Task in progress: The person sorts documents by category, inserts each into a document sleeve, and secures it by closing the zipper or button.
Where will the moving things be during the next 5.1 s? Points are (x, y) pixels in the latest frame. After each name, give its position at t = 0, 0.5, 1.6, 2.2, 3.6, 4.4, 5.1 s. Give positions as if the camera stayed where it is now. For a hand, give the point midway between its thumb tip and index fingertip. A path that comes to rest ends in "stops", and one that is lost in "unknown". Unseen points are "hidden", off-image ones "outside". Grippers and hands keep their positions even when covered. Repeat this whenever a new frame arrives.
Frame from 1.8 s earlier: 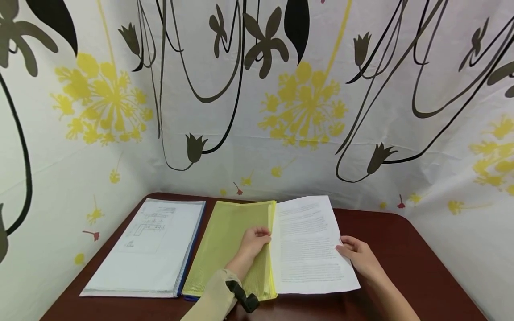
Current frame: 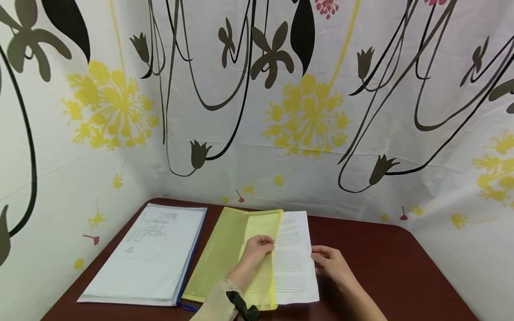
white printed text document: (279, 256) (268, 256) (253, 255) (248, 255) stops
left hand: (279, 244) (279, 244) (283, 243) (283, 244) (281, 242) (282, 247) (288, 215)
right hand: (315, 252) (305, 253) (292, 250) (286, 250) (293, 211) (298, 220) (300, 220)

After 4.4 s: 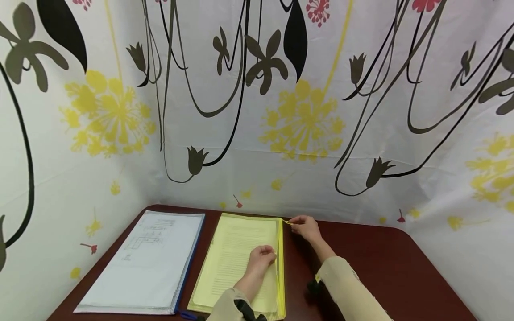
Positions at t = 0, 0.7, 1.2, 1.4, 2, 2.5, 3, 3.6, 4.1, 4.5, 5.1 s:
left hand: (280, 252) (286, 219) (283, 226) stops
right hand: (296, 224) (297, 224) (297, 228) (298, 230) (297, 239) (303, 239) (305, 249) (308, 262) (310, 275) (312, 281) (318, 292)

